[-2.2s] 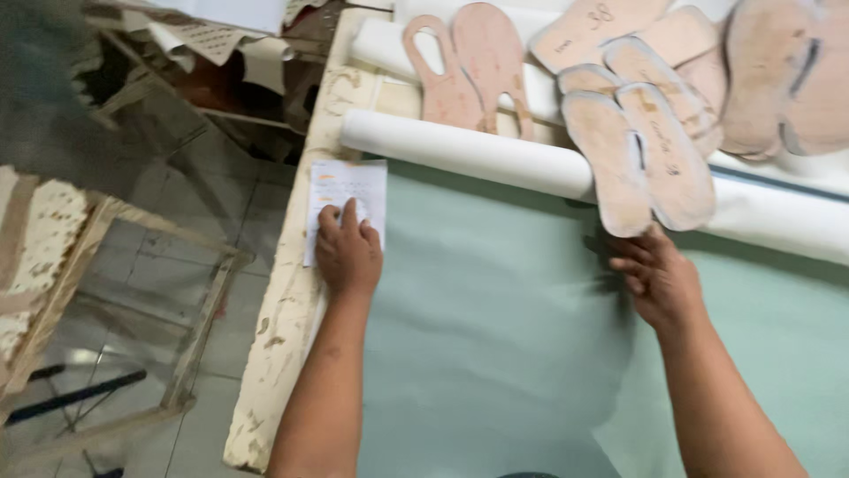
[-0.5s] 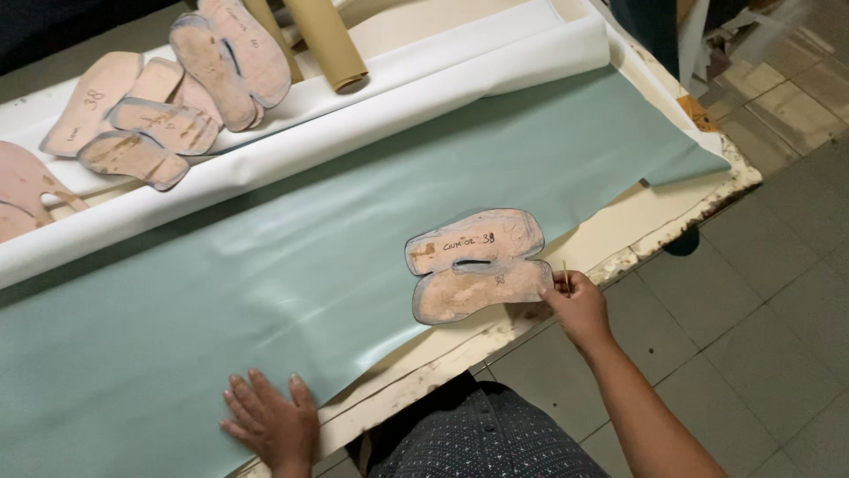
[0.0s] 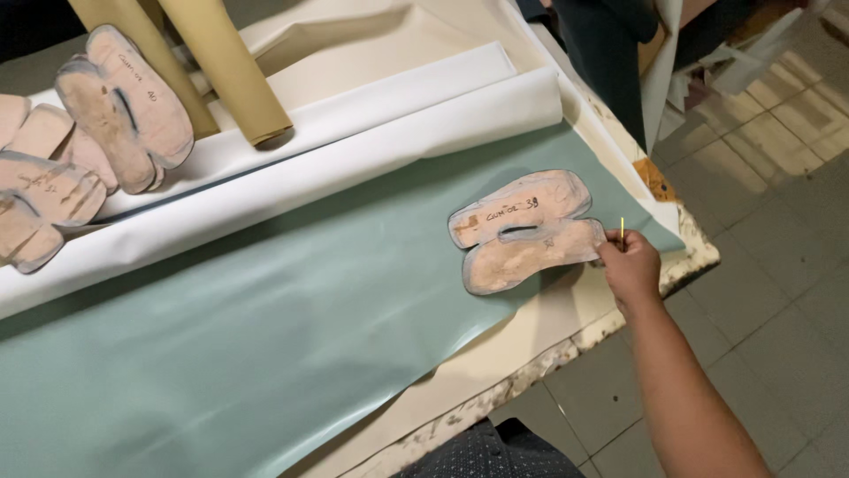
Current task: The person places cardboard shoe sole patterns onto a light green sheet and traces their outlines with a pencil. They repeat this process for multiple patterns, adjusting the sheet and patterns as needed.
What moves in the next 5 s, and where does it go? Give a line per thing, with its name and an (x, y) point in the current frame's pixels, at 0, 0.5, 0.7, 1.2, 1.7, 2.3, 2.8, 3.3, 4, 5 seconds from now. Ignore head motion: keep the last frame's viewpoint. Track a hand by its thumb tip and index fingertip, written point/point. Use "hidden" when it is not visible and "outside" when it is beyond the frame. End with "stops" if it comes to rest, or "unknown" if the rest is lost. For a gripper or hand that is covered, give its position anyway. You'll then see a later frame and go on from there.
cardboard double sole pattern marked GUM-02 38: (525, 232) (545, 210) (545, 210) (545, 210) (545, 210) (538, 215) (527, 231) (444, 300) (229, 350) (31, 394)
thin yellow pencil: (622, 232) hidden hidden hidden hidden (588, 201) (589, 218) (512, 278) (317, 334) (171, 439)
light green sheet with rolled white backing: (212, 352) (260, 329) (271, 329) (295, 314) (293, 297) (293, 297) (293, 297) (293, 297) (293, 297) (275, 331)
left hand: (200, 437)/(154, 437) (336, 404)/(302, 387) (424, 389)/(383, 367) (416, 372)/(376, 357) (424, 376)/(398, 357) (439, 388)/(407, 369) (469, 355)/(440, 341) (458, 452)/(431, 441) outside outside
right hand: (600, 246)/(603, 240) (645, 251)/(664, 245) (648, 275)/(656, 262) (698, 268)/(697, 256) (584, 228)/(597, 196) (577, 220)/(579, 197) (576, 234)/(575, 227) (504, 299)/(490, 287) (309, 353)/(312, 336) (188, 444)/(185, 407)

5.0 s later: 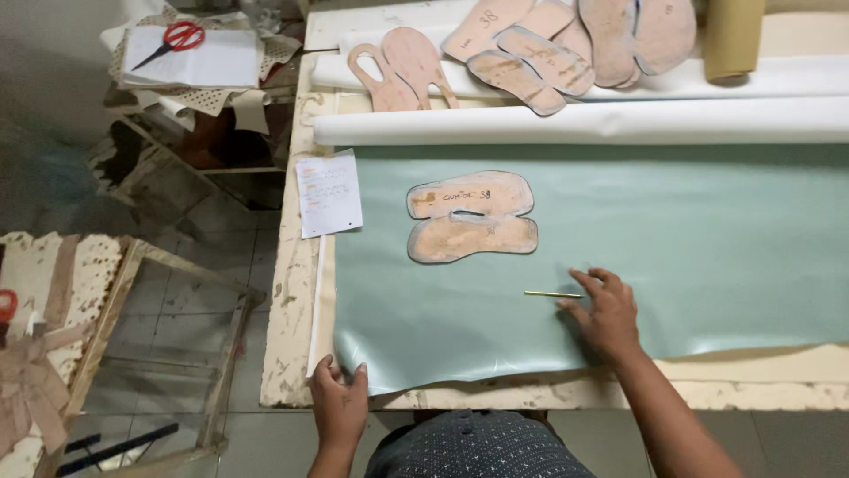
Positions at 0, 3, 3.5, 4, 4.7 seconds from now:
cardboard double sole pattern marked GUM-02 38: (471, 216) (471, 216) (531, 269) (494, 274) (467, 276)
thin yellow pencil: (553, 295) hidden (620, 301) (573, 295) hidden
light green sheet with rolled white backing: (650, 252) (650, 298) (627, 302) stops
white handwritten paper note: (329, 194) (329, 194) (380, 222) (366, 219) (366, 219)
left hand: (362, 366)/(327, 360) (371, 358)/(348, 334) (410, 290)/(407, 262) (383, 307)/(386, 296) (396, 325)/(394, 304)
right hand: (566, 304)/(577, 275) (727, 325)/(747, 313) (581, 319)/(617, 293) (539, 314)/(573, 283) (542, 317)/(543, 286)

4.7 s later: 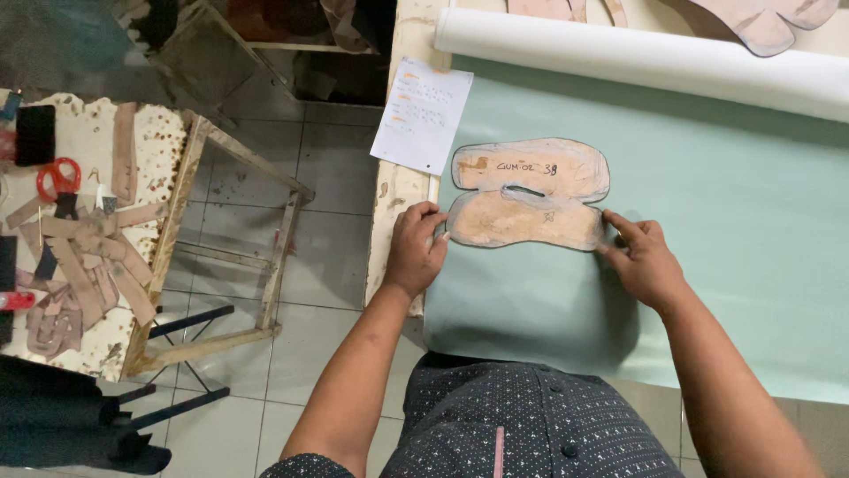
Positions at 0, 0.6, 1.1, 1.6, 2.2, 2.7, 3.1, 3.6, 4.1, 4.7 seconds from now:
cardboard double sole pattern marked GUM-02 38: (528, 194) (529, 196) (531, 198) (524, 195) (521, 194) (523, 194) (519, 195) (499, 194) stops
left hand: (444, 238)/(444, 215) (446, 241)/(447, 220) (448, 243)/(450, 220) (444, 242)/(443, 226) (443, 240)/(441, 225) (446, 241)/(443, 224) (512, 255)/(514, 249) (552, 277)/(557, 253) (555, 267)/(559, 235) (556, 269)/(565, 235)
right hand: (601, 248)/(607, 214) (599, 255)/(611, 218) (600, 255)/(613, 218) (594, 253)/(607, 216) (592, 253)/(603, 214) (593, 252)/(604, 216) (593, 251)/(604, 215) (493, 241)/(496, 238) (454, 231)/(457, 227) (444, 218)/(449, 215)

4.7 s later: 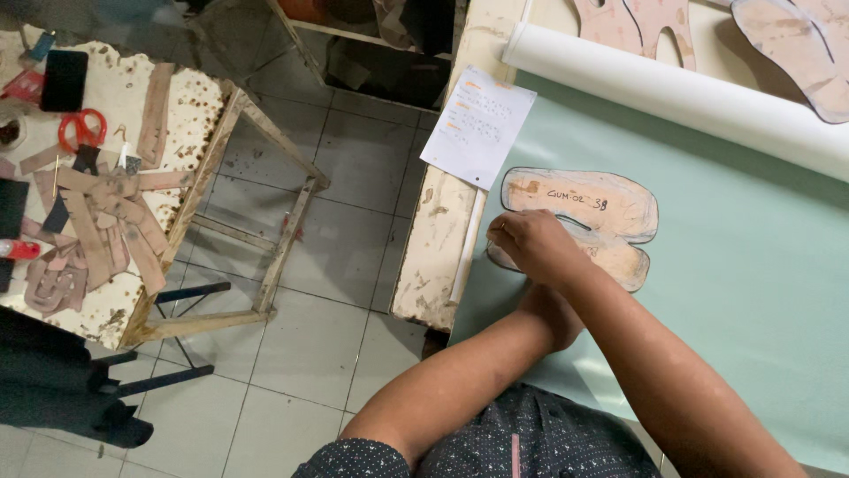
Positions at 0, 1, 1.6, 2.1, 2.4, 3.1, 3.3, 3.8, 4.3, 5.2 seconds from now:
cardboard double sole pattern marked GUM-02 38: (573, 226) (573, 226) (573, 226) (573, 226) (573, 226) (573, 226) (573, 226) (573, 226) (561, 223) (742, 262)
thin yellow pencil: hidden hidden (649, 196) (630, 243) (626, 291) (597, 254) (588, 243) (578, 230) (657, 261) (803, 320)
left hand: (593, 302)/(605, 269) (580, 325)/(571, 279) (566, 324)/(568, 264) (560, 317)/(559, 271) (569, 272)/(560, 265) (553, 235)/(563, 248) (546, 271)/(553, 265) (542, 276)/(553, 266) (534, 287)/(550, 269) (564, 279)/(564, 254)
right hand: (492, 236)/(496, 234) (518, 165)/(521, 164) (653, 195)/(657, 192) (632, 249)/(632, 243) (625, 291)/(627, 288) (528, 285)/(526, 277) (594, 244)/(591, 240) (579, 227)/(582, 227) (612, 233)/(604, 239) (769, 315)/(799, 310)

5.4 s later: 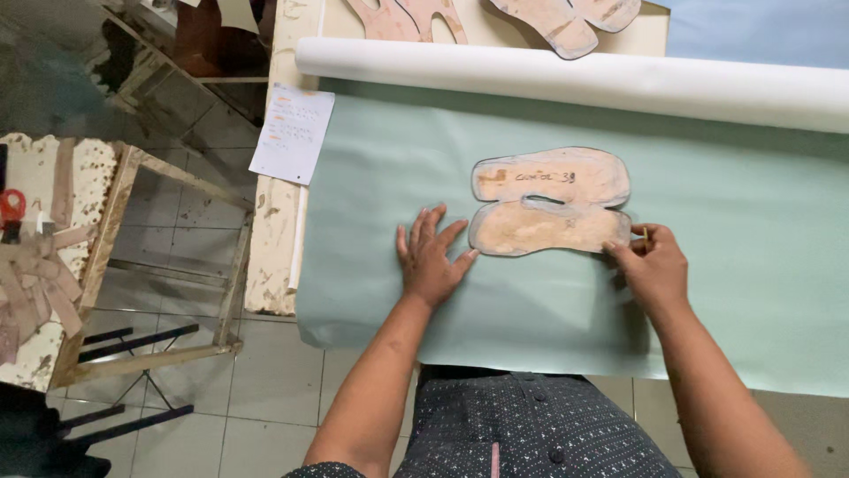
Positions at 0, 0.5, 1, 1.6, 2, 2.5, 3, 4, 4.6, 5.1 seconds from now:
thin yellow pencil: (645, 235) hidden hidden hidden hidden hidden hidden hidden hidden (553, 202)
left hand: (473, 255)/(463, 225) (466, 254)/(462, 232) (467, 256)/(459, 243) (464, 257)/(459, 244) (462, 256)/(458, 244) (460, 254)/(457, 237) (459, 249)/(458, 231) (462, 249)/(441, 230) (461, 252)/(451, 236) (545, 270)/(540, 240)
right hand: (609, 243)/(635, 231) (612, 251)/(624, 238) (614, 255)/(627, 240) (618, 258)/(623, 237) (617, 259)/(622, 238) (616, 252)/(625, 232) (616, 247)/(622, 223) (617, 248)/(623, 225) (616, 251)/(623, 227) (561, 211)/(558, 206)

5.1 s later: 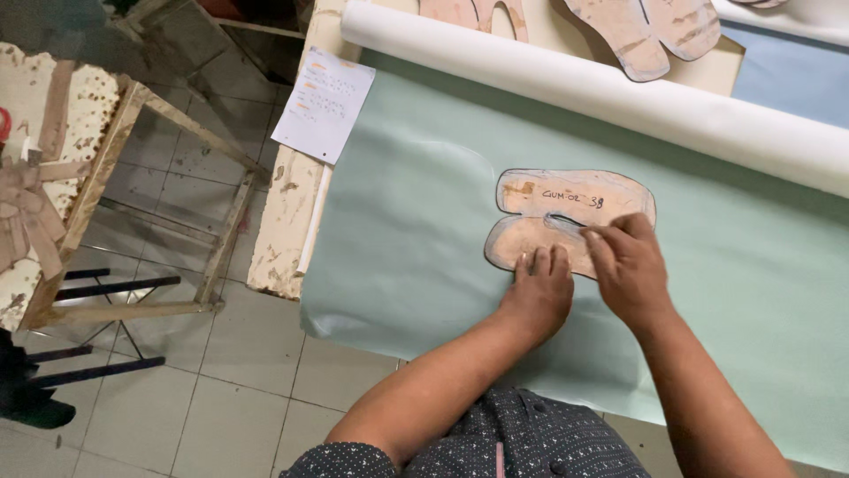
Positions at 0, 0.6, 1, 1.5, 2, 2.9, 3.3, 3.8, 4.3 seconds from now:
thin yellow pencil: (584, 227) hidden hidden hidden (671, 211) (641, 293) (624, 272) (605, 249) (586, 227)
left hand: (558, 291)/(558, 260) (560, 295)/(565, 277) (561, 295)/(563, 278) (556, 294)/(563, 266) (550, 292)/(561, 262) (549, 283)/(560, 271) (565, 216)/(562, 248) (561, 221)/(563, 247) (544, 274)/(556, 260)
right hand: (592, 238)/(587, 231) (502, 221)/(508, 219) (518, 208)/(519, 207) (539, 168)/(545, 165) (669, 212)/(670, 208) (640, 297)/(644, 293) (533, 284)/(532, 275) (511, 265)/(512, 262) (585, 226)/(583, 224)

